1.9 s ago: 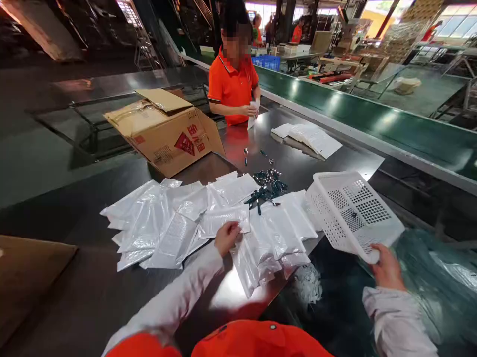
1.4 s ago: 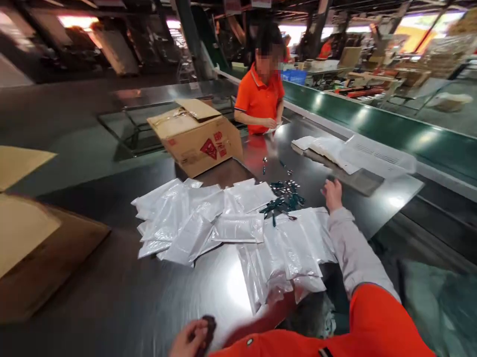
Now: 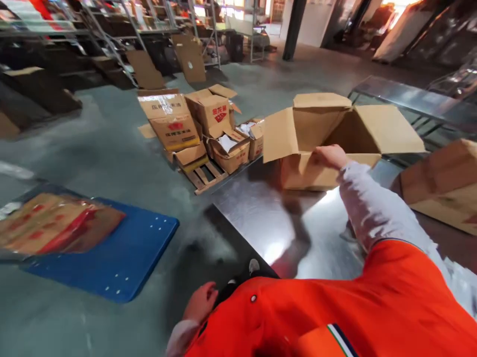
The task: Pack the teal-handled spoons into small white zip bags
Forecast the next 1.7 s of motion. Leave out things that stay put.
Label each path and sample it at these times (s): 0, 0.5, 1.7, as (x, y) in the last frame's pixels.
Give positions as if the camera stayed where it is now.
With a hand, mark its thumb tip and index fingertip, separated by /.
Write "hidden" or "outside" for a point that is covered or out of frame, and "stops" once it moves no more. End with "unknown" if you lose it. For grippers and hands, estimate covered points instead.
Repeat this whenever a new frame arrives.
open cardboard box: (334, 144) (324, 184) (345, 212)
left hand: (216, 292)/(218, 288) (287, 234)/(285, 218) unknown
right hand: (311, 156)/(316, 160) (291, 208)/(303, 203) outside

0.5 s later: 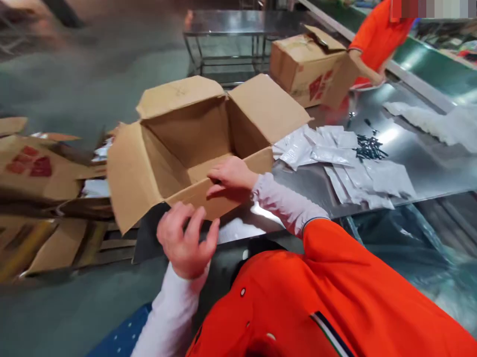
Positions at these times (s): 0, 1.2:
open cardboard box: (203, 154) (250, 155)
right hand: (205, 197)/(213, 181) (373, 177)/(377, 182)

